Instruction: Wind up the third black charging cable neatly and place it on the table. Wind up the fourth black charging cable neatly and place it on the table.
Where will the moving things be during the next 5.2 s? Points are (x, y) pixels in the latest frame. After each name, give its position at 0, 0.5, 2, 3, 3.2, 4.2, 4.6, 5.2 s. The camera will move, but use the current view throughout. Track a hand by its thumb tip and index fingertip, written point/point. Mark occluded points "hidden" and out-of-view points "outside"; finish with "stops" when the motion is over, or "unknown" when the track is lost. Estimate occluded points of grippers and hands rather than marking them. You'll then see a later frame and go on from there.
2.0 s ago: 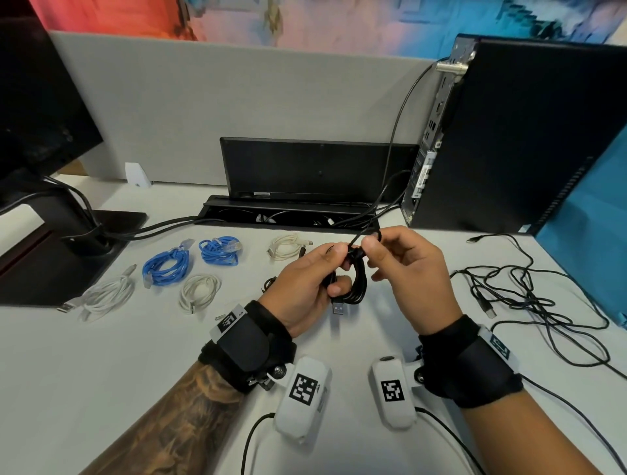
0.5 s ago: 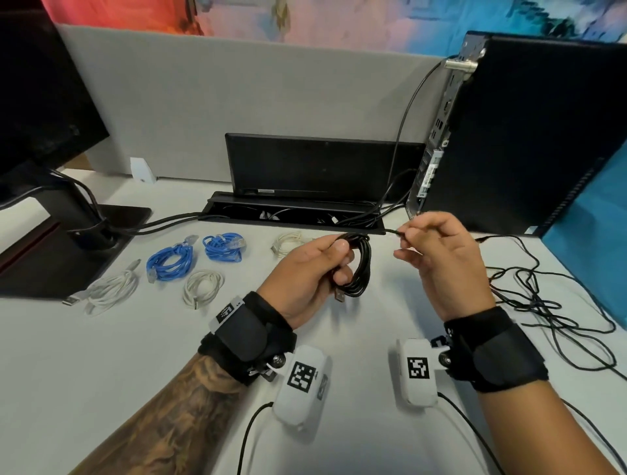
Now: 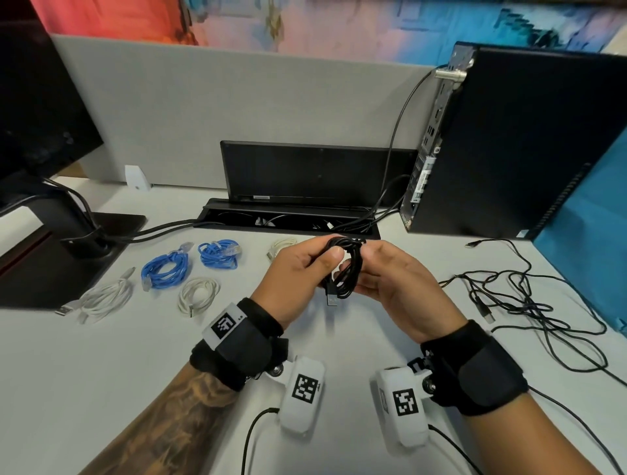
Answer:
black USB charging cable: (345, 266) (345, 264) (251, 282) hidden hidden (261, 307) stops
long black USB charging cable: (519, 304) (519, 304) (519, 304) (451, 275) (442, 273) (286, 104) (423, 241) (476, 197)
thin black cable: (519, 262) (519, 262) (519, 262) (485, 304) (475, 305) (486, 270) (515, 276) (547, 276)
left hand: (338, 247)/(355, 239) (339, 254)/(344, 241) (256, 260)/(262, 248) (426, 230)/(445, 226) (424, 201)/(431, 195) (248, 21)/(259, 14) (449, 216)/(431, 213) (440, 214)/(394, 145)
right hand: (361, 248)/(346, 250) (352, 266)/(363, 251) (464, 260)/(455, 248) (437, 237)/(447, 240) (428, 226)/(430, 220) (505, 266)/(506, 292) (477, 200)/(483, 218) (587, 142)/(609, 174)

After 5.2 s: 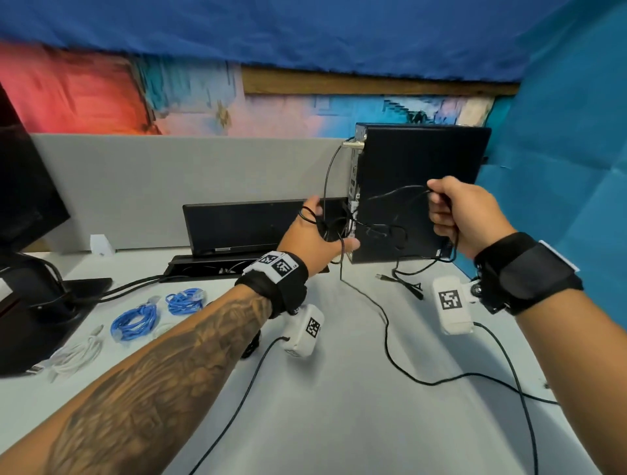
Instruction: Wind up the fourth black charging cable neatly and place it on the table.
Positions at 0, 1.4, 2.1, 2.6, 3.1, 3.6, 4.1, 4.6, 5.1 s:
long black USB charging cable: (367, 223) (348, 210) (328, 209) (329, 232) (292, 179) (331, 231) (341, 288) (347, 296) (344, 303)
thin black cable: (421, 269) (408, 288) stops
left hand: (356, 240)/(319, 195) (331, 169)/(336, 187) (300, 171)/(309, 186) (325, 179)/(330, 200) (267, 152)/(283, 166) (330, 171)/(337, 178) (346, 237)/(347, 230) (335, 259)/(328, 233) (314, 252)/(332, 249)
right hand: (430, 183)/(441, 201) (400, 208)/(384, 220) (376, 242)/(372, 243) (356, 254)/(355, 254) (387, 243)/(401, 263) (364, 191)/(347, 205) (355, 221)/(351, 216) (408, 177)/(410, 176) (365, 275)/(375, 278)

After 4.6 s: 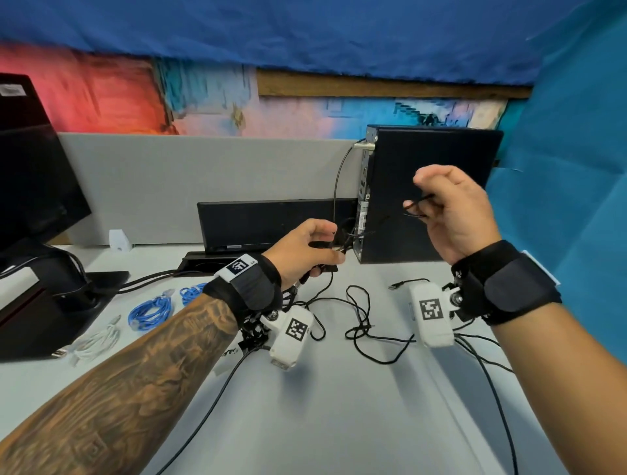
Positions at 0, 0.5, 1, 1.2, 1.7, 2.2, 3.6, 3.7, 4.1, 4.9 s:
long black USB charging cable: (355, 294) (353, 301) (357, 299) (352, 299) (348, 305) (357, 329) (341, 339) (341, 353) (362, 337) (345, 339)
left hand: (344, 256)/(338, 231) (323, 249)/(341, 247) (338, 246)/(344, 240) (345, 244)/(340, 239) (325, 243)/(322, 252) (325, 250)/(333, 263) (274, 214)/(284, 201) (270, 213)/(278, 201) (317, 260)/(305, 287) (279, 223)/(292, 218)
right hand: (418, 177)/(420, 176) (374, 273)/(383, 276) (358, 234)/(361, 226) (353, 231)/(351, 258) (381, 256)/(384, 260) (353, 236)/(351, 241) (315, 282)/(316, 300) (307, 292)/(318, 313) (360, 241)/(360, 266) (309, 296)/(330, 312)

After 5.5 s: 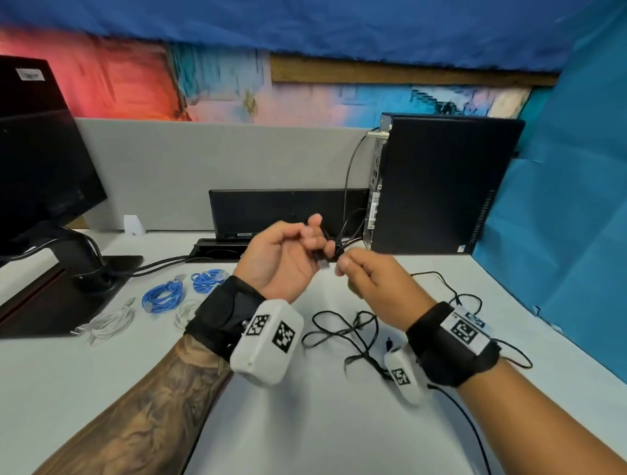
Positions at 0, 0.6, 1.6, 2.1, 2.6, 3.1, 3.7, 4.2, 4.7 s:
long black USB charging cable: (348, 328) (350, 305) (331, 253) (268, 189) (247, 216) (324, 235) (281, 207) (292, 201) (258, 190)
left hand: (306, 226)/(322, 221) (319, 224)/(332, 228) (306, 210)/(306, 226) (214, 174)/(211, 187) (204, 192)/(208, 184) (318, 231)/(326, 243) (272, 196)/(287, 201) (276, 182)/(286, 183) (252, 179)/(264, 179)
right hand: (341, 259)/(339, 277) (324, 242)/(328, 254) (315, 208)/(312, 224) (358, 209)/(363, 225) (313, 240)/(339, 259) (392, 168)/(382, 175) (308, 226)/(310, 237) (320, 209)/(308, 212) (307, 241)/(319, 259)

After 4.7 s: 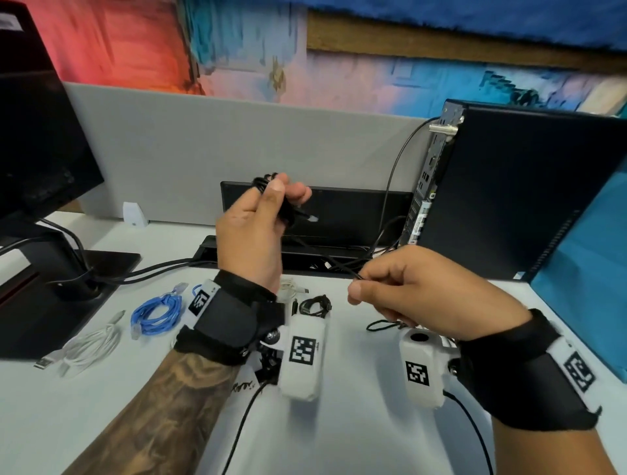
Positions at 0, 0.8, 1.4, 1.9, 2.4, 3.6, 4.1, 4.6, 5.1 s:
long black USB charging cable: (284, 203) (347, 245) (368, 271) (374, 293) (352, 308) (349, 342) (357, 345) (348, 338) (358, 339)
left hand: (277, 184)/(293, 186) (326, 207)/(339, 238) (356, 234)/(358, 271) (364, 261)/(372, 299) (345, 288)/(342, 295) (341, 323)/(341, 323) (343, 325)/(349, 326) (330, 318)/(334, 319) (351, 327)/(346, 320)
right hand: (348, 281)/(361, 306) (354, 248)/(358, 263) (374, 277)/(400, 293) (381, 302)/(372, 303) (369, 294)/(371, 310) (357, 309)/(353, 308) (376, 298)/(374, 294) (353, 313)/(343, 297) (349, 312)/(353, 313)

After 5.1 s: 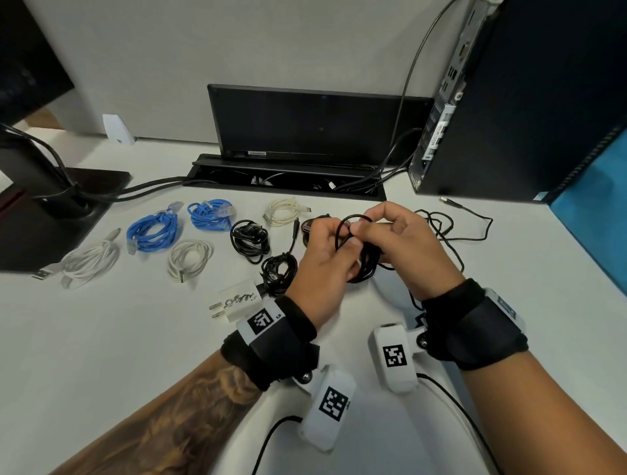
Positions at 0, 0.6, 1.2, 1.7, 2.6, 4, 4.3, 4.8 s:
long black USB charging cable: (362, 253) (361, 259) (397, 251) (363, 231) (353, 223) (375, 220) (363, 214) (354, 218)
left hand: (355, 241)/(350, 234) (354, 232)/(347, 239) (383, 241)/(394, 254) (350, 218)/(369, 212) (349, 212)/(358, 197) (375, 216)/(383, 203) (365, 203)/(367, 176) (361, 188)/(367, 184)
right hand: (353, 226)/(358, 227) (358, 218)/(354, 237) (440, 167)/(423, 183) (380, 202)/(365, 207) (363, 220)/(372, 200) (376, 225)/(386, 209) (371, 223)/(374, 200) (366, 210)/(371, 203)

